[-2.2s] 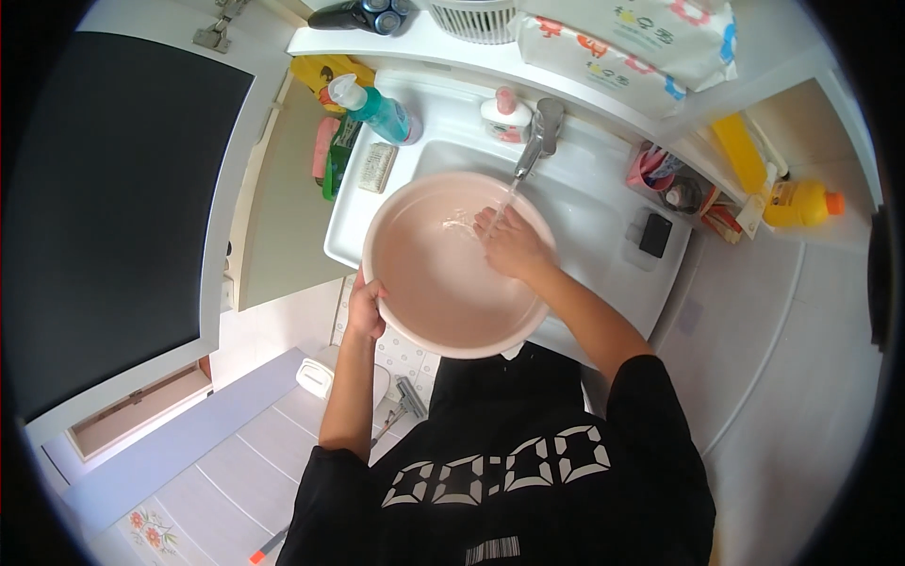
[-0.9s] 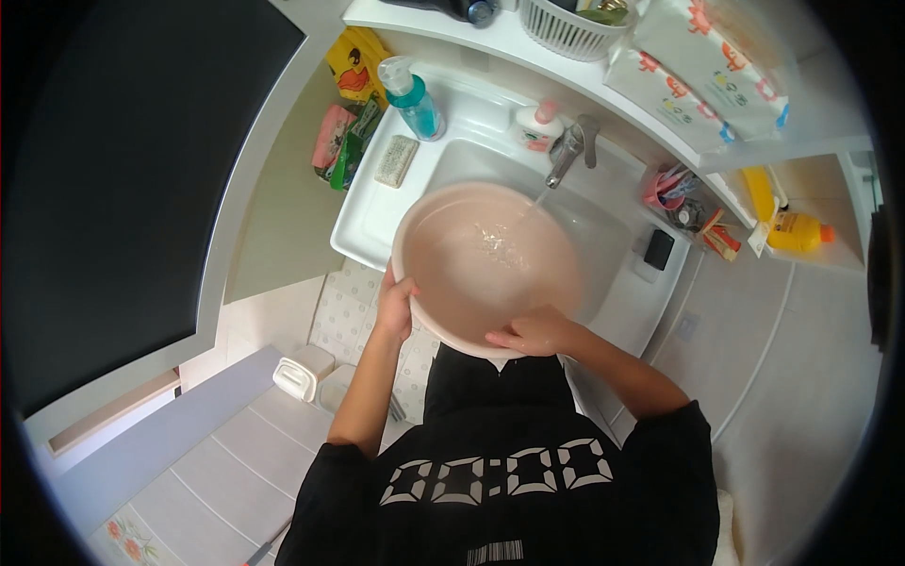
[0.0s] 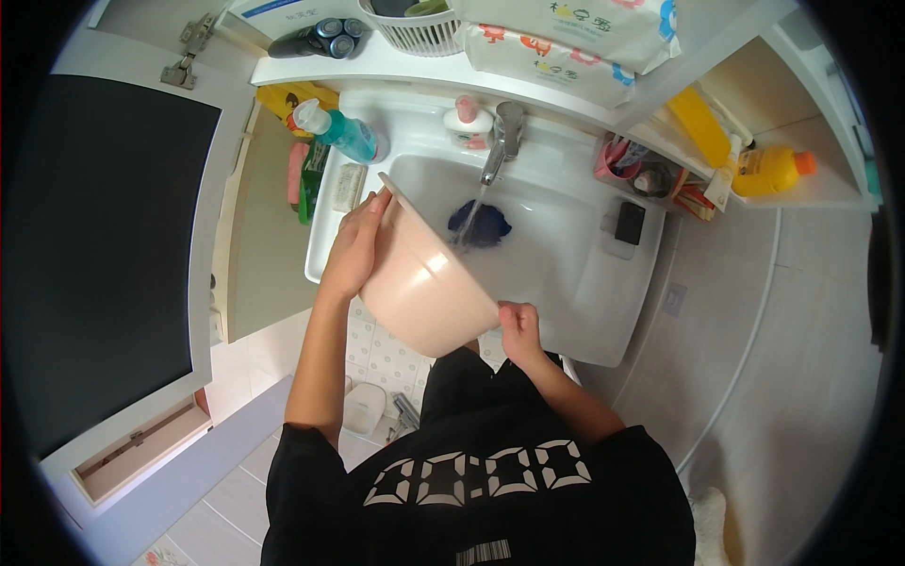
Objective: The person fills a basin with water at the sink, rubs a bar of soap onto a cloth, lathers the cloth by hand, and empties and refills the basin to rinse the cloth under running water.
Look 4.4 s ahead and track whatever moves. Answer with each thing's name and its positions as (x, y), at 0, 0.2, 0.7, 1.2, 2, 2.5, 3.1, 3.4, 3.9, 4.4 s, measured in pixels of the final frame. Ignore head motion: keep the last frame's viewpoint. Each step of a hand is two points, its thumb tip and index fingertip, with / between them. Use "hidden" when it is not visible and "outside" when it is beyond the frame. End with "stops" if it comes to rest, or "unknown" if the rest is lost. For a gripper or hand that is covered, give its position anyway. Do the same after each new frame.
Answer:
pink plastic basin: (428, 277) (427, 278) (393, 273) (391, 281) (402, 278) (412, 268) (414, 264) (420, 264) (436, 234) (427, 231)
blue cloth: (479, 224) (479, 224) (479, 224) (479, 224) (519, 243) (522, 229) (545, 255) (516, 236) (531, 239) (546, 258)
left hand: (370, 200)/(388, 192) (373, 202)/(387, 193) (326, 305)/(325, 272) (343, 335)/(330, 301) (332, 339)/(337, 318) (347, 333)/(340, 300) (346, 323)/(343, 293) (357, 317)/(350, 283) (383, 283)/(373, 254) (386, 289)/(344, 267)
right hand: (493, 307)/(495, 322) (491, 312)/(494, 327) (416, 357)/(430, 345) (483, 244)/(479, 224) (508, 275)/(509, 256) (516, 242)/(518, 236) (509, 257)/(514, 255) (519, 253)/(524, 239) (520, 270)/(521, 241) (567, 257)/(565, 248)

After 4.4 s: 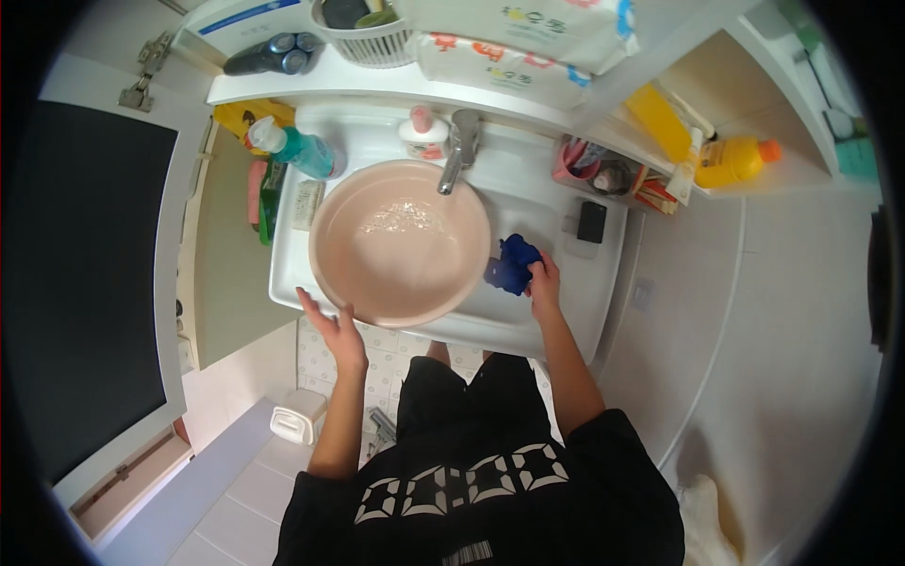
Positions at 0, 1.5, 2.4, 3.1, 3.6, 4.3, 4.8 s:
blue cloth: (513, 265) (587, 330) (545, 322) (518, 295) (513, 311) (507, 334) (497, 262)
yellow bar of soap: (659, 122) (659, 122) (666, 169) (515, 261) (548, 251) (515, 260) (547, 274)
left hand: (354, 304)/(311, 284) (541, 253)/(565, 261) (487, 237)/(542, 228) (453, 218)/(516, 212) (446, 228)/(503, 215) (438, 253)/(516, 231) (382, 199)/(487, 169)
right hand: (535, 261)/(532, 252) (632, 237)/(640, 217) (653, 199)/(688, 159) (515, 289)/(531, 253) (535, 288)/(554, 259) (517, 280)/(530, 242) (528, 295)/(557, 269)

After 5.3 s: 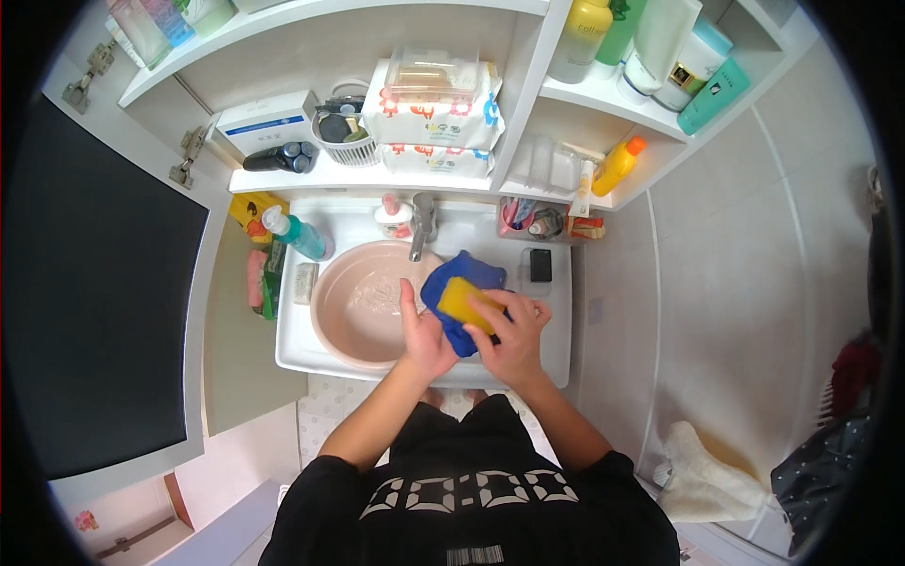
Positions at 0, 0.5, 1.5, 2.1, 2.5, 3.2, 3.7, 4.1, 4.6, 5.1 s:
blue cloth: (462, 293) (448, 320) (438, 291) (464, 301) (486, 305) (475, 306) (486, 331) (486, 316) (486, 312) (484, 296)
yellow bar of soap: (470, 304) (547, 151) (540, 162) stops
left hand: (400, 281)/(473, 272) (379, 296)/(451, 282) (447, 290)/(437, 290) (474, 289)/(472, 306) (499, 297)/(494, 317) (485, 297)/(486, 294) (482, 288)/(492, 310) (494, 313)/(480, 295) (480, 279)/(475, 300) (487, 297)/(479, 297)
right hand: (472, 323)/(476, 296) (551, 167)/(551, 143) (455, 273)/(441, 277) (483, 297)/(472, 299) (500, 303)/(495, 299) (491, 332)/(489, 313) (495, 295)/(487, 297) (509, 291)/(500, 304) (491, 301)/(485, 303) (499, 295)/(495, 296)

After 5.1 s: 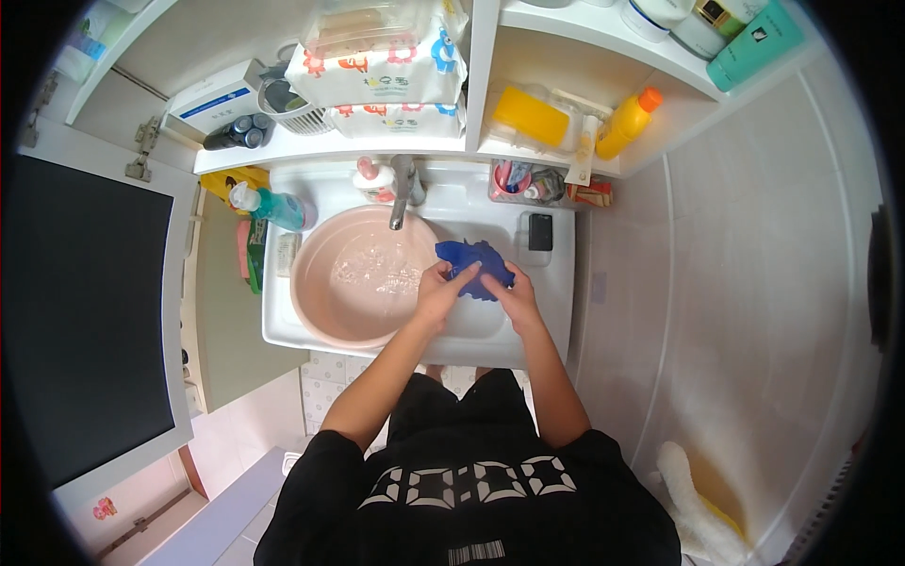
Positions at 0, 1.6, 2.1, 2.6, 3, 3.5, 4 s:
blue cloth: (475, 267) (493, 269) (491, 279) (482, 284) (475, 280) (470, 273) (474, 279)
left hand: (476, 270)/(469, 268) (495, 286)/(488, 268) (486, 290)/(486, 287) (475, 274)/(482, 271) (465, 257)/(465, 249) (459, 251)/(465, 246) (438, 228)/(446, 222)
right hand: (492, 266)/(489, 267) (507, 278)/(508, 245) (512, 283)/(502, 257) (491, 293)/(501, 279) (471, 314)/(482, 288) (493, 266)/(482, 246) (492, 269)/(467, 257)

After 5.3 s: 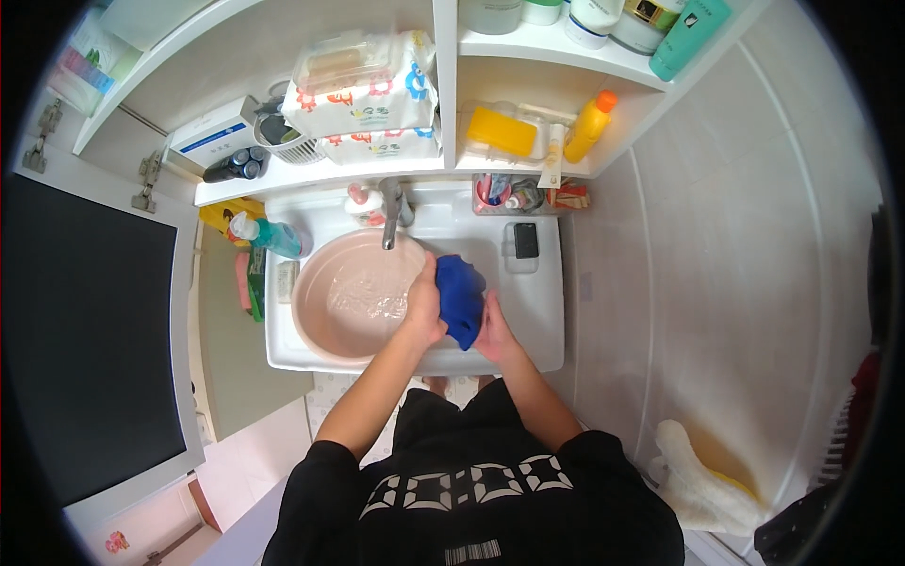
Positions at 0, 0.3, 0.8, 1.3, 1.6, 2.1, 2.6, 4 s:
blue cloth: (460, 299) (478, 292) (479, 309) (468, 328) (486, 295) (473, 321) (470, 335) (481, 303)
left hand: (437, 254)/(456, 255) (460, 325)/(458, 273) (482, 326)/(488, 286) (481, 269)/(475, 282) (497, 291)/(490, 286) (467, 271)/(470, 286) (474, 272)/(474, 287) (493, 298)/(487, 293)
right hand: (484, 288)/(466, 284) (495, 272)/(491, 273) (507, 277)/(486, 275) (486, 284)/(473, 284) (491, 283)/(473, 286) (483, 288)/(472, 291) stops

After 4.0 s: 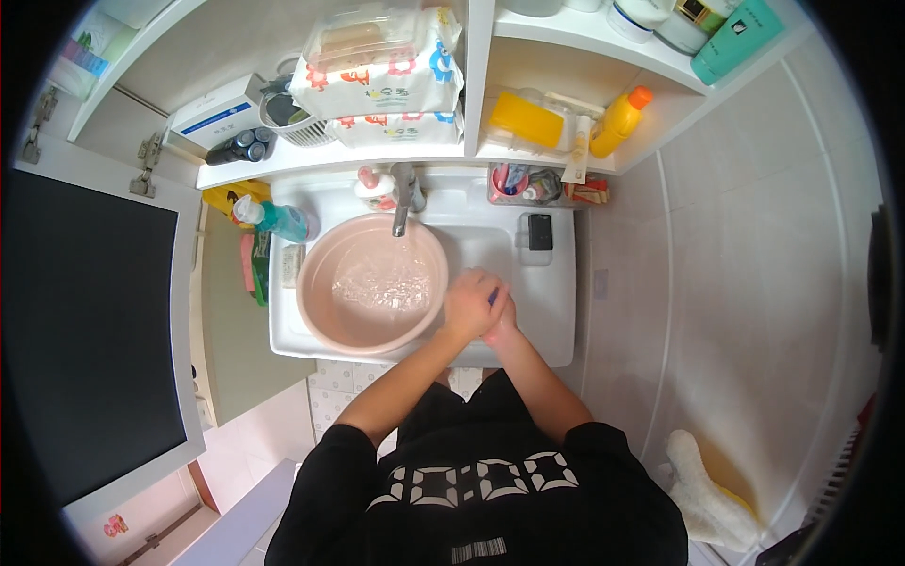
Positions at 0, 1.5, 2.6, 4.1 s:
pink plastic basin: (372, 284) (372, 284) (372, 284) (360, 337)
blue cloth: (493, 296) (484, 306) (410, 277) (420, 263)
left hand: (507, 292)/(501, 286) (473, 263)/(481, 282) (365, 270)/(380, 256) (331, 405)/(320, 388)
right hand: (495, 281)/(480, 277) (497, 276)/(492, 294) (407, 266)/(411, 252) (434, 238)/(415, 241)

